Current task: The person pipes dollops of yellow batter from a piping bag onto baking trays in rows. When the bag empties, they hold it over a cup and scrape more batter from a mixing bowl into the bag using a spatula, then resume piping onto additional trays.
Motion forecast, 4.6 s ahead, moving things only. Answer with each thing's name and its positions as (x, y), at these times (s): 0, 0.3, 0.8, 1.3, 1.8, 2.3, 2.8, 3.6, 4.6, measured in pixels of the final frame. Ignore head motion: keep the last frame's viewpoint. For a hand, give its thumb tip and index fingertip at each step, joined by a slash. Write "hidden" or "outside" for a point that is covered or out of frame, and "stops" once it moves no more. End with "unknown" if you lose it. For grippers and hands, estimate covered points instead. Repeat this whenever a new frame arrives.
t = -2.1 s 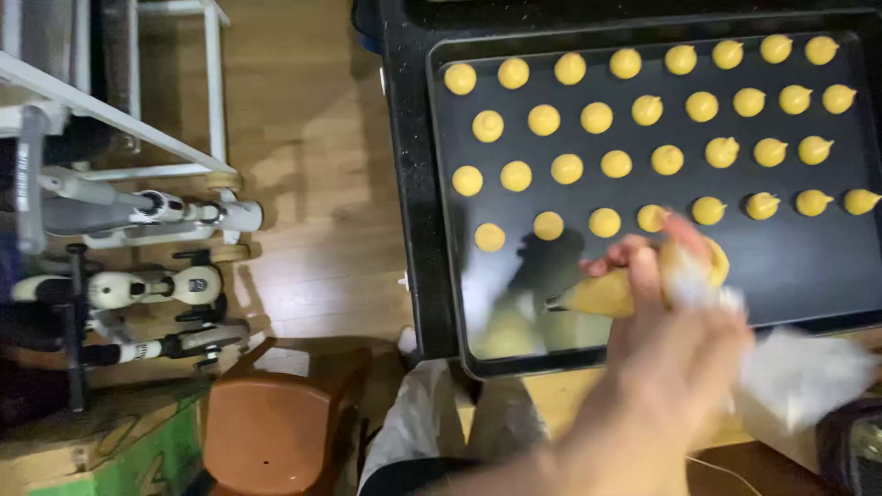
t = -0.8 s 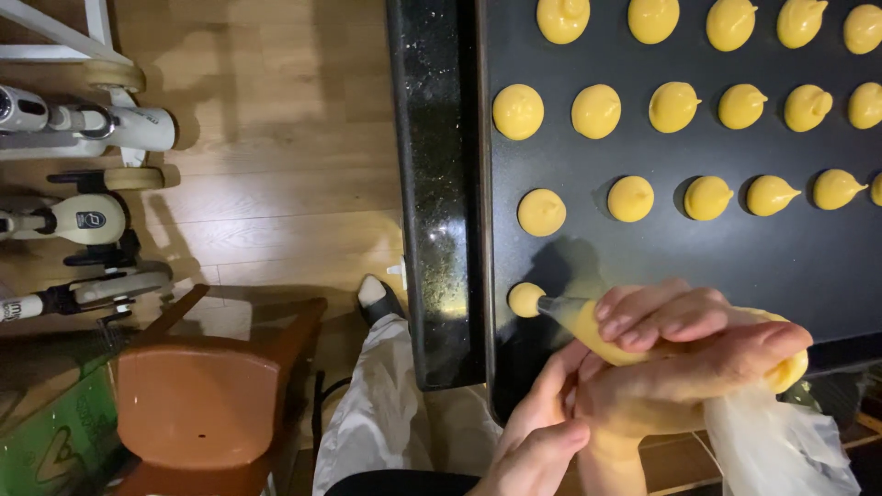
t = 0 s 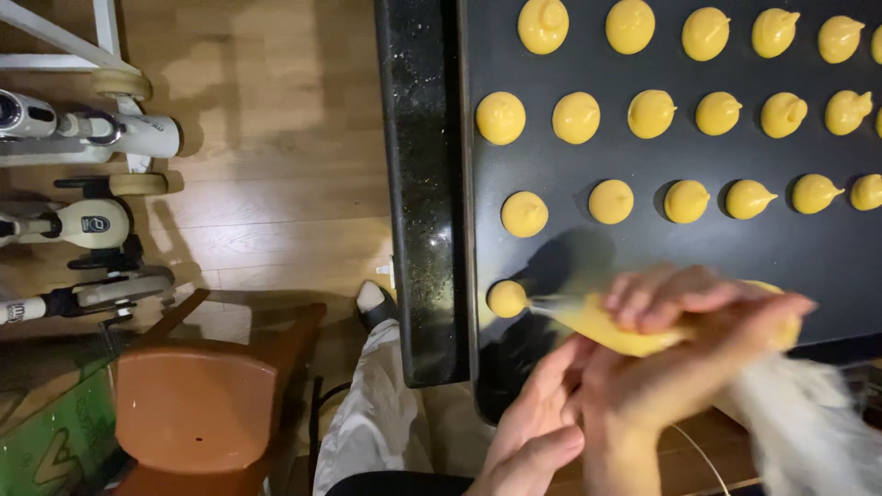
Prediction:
clear plastic piping bag: (696, 327) (758, 322) (775, 328) (771, 318) (845, 344) (863, 318) (876, 318) outside outside
left hand: (570, 441)/(586, 335) (644, 417)/(647, 325) (639, 403)/(652, 329) (635, 400)/(646, 322) (691, 415)/(690, 331) (726, 389)/(721, 316) (728, 395)/(726, 321) (730, 392)/(731, 318) (806, 372)/(791, 308)
right hand: (823, 319)/(682, 319) outside/(763, 301) (861, 342)/(759, 311) outside/(745, 303) outside/(867, 320) outside/(849, 287) outside/(877, 289) outside/(881, 285) outside

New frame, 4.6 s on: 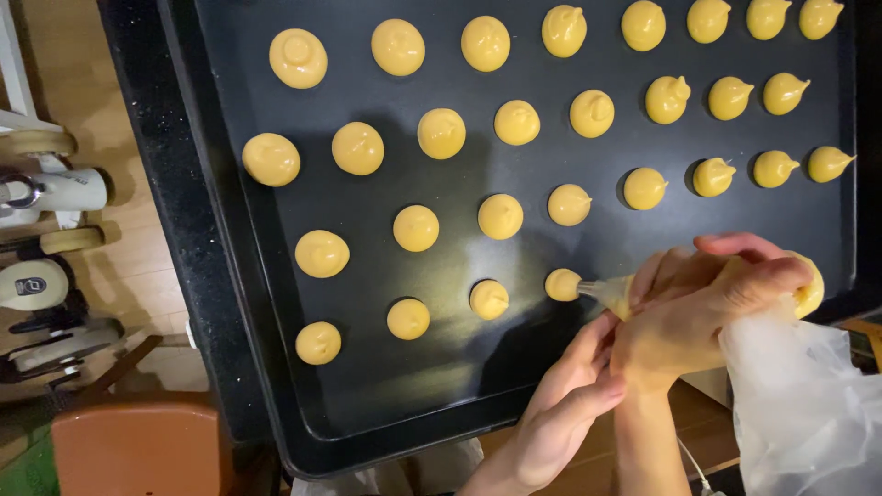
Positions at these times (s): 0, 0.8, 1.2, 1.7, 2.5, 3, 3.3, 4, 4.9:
clear plastic piping bag: (737, 303) (742, 279) outside hidden outside outside outside outside outside
left hand: (615, 386)/(630, 310) (618, 400)/(621, 310) (630, 472)/(632, 454) unknown
right hand: (804, 288)/(723, 257) (758, 219)/(685, 211) outside outside outside outside outside outside unknown

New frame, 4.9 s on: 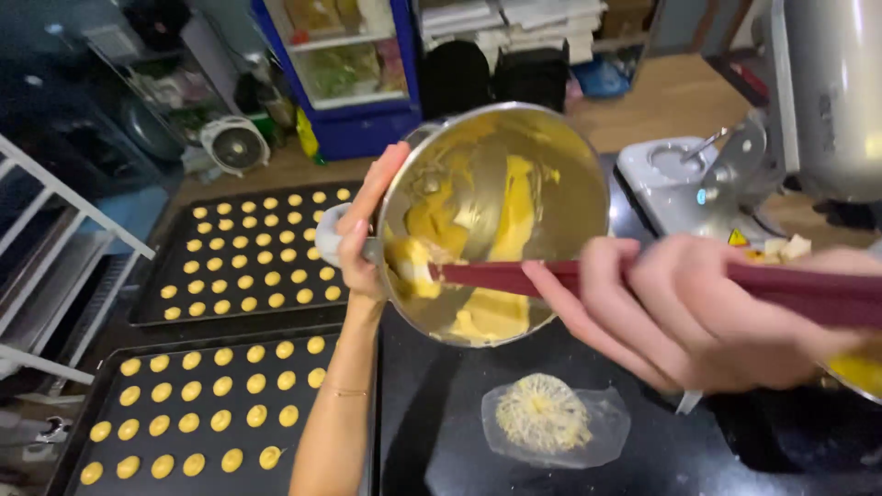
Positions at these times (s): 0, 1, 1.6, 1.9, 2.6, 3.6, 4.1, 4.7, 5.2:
steel mixing bowl with handle: (493, 225) outside (545, 116) (534, 33) (580, 95) (588, 112) (505, 93) (465, 236) (499, 285)
spatula with dark red handle: (620, 280) outside outside outside outside (638, 229) (586, 340) (584, 337) (630, 371)
left hand: (351, 217)/(389, 149) (147, 160)/outside (306, 146)/outside (294, 110)/(339, 6) (371, 151)/outside (423, 320)/(482, 92) (344, 293)/(277, 137) (366, 292)/(365, 243) (426, 295)/(427, 269)
right hand: (599, 244)/(547, 227) outside outside unknown

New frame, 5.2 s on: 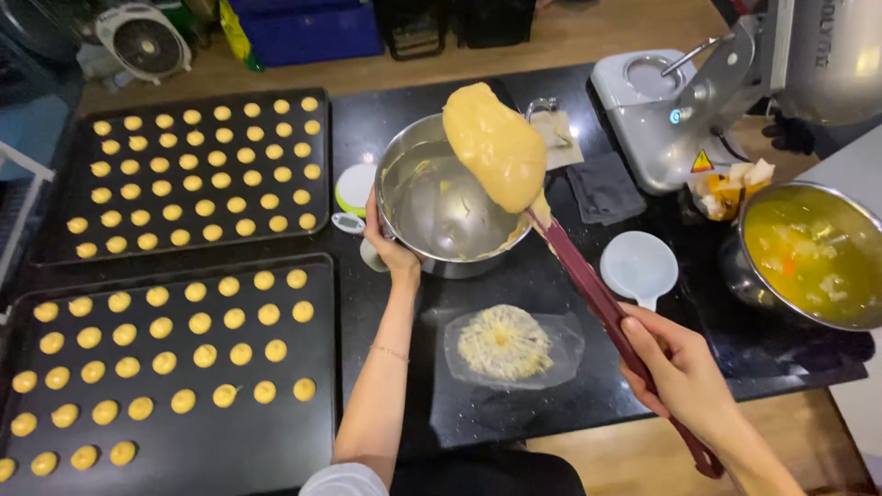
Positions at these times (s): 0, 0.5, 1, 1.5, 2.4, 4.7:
clear plastic piping bag: (507, 346) (507, 346) (523, 345) (583, 326) (583, 291) (575, 310)
steel mixing bowl with handle: (453, 193) (483, 220) (530, 240) (530, 240) (530, 240) (460, 194)
spatula with dark red handle: (586, 282) (588, 273) (598, 267) (646, 267) (748, 272) (603, 174)
left hand: (376, 211)/(377, 183) (393, 231)/(382, 210) (531, 358)/(487, 324) (582, 338)/(502, 278) (592, 332)/(529, 291) (382, 228)/(382, 209)
right hand: (626, 324)/(599, 309) (625, 311)/(604, 307) (656, 313)/(637, 311) (716, 309)/(723, 292) outside (680, 178)/(660, 149)

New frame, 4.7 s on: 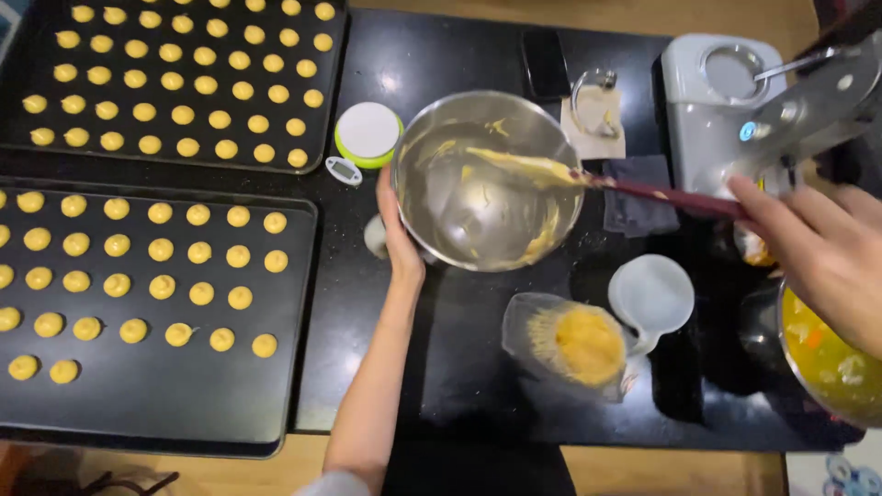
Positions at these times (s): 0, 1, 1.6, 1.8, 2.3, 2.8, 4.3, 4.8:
steel mixing bowl with handle: (487, 182) (359, 241) (404, 239) (423, 229) (431, 195) (430, 203) stops
spatula with dark red handle: (661, 196) (472, 373) (474, 440) (475, 420) (661, 434) (629, 403) outside (664, 460)
left hand: (386, 196)/(391, 170) (316, 183)/(364, 164) (321, 191)/(369, 163) (320, 206)/(353, 171) (328, 216)/(344, 186) (589, 381)/(564, 311) (562, 379)/(556, 303) (573, 376)/(568, 297)
right hand: (754, 228)/(743, 187) (505, 414)/(497, 362) (473, 436)/(461, 412) (491, 433)/(472, 410) outside (650, 459)/(662, 447) outside outside

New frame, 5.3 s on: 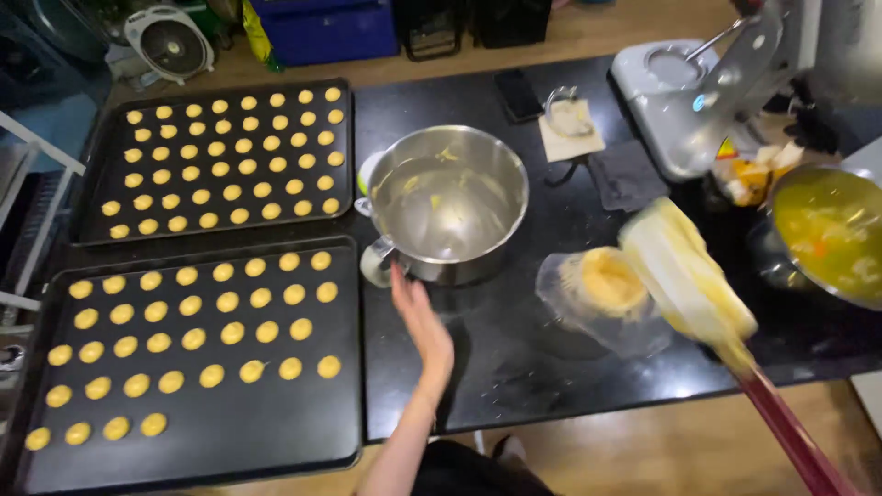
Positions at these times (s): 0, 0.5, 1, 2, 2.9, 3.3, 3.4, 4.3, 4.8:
steel mixing bowl with handle: (448, 201) (425, 267) (447, 323) (413, 310) (399, 266) (388, 243) (383, 235) (403, 285) (399, 309)
spatula with dark red handle: (751, 379) (566, 313) (579, 298) (471, 462) (576, 414) (602, 381) (544, 343) (528, 267) (530, 372)
left hand: (417, 284)/(399, 267) (392, 175)/(415, 185) (509, 242)/(497, 259) (395, 247)/(415, 245) (365, 209)/(389, 194) (334, 185)/(360, 178) (327, 180)/(351, 172) (398, 213)/(428, 205) (415, 239)/(444, 244)
right hand: (801, 475)/(806, 459) (640, 347)/(605, 306) (560, 292)/(504, 257) (512, 486)/(483, 490) (658, 455)/(578, 396) (667, 450)/(641, 390) (599, 420)/(588, 365) (572, 274)/(516, 244) (544, 383)/(547, 373)

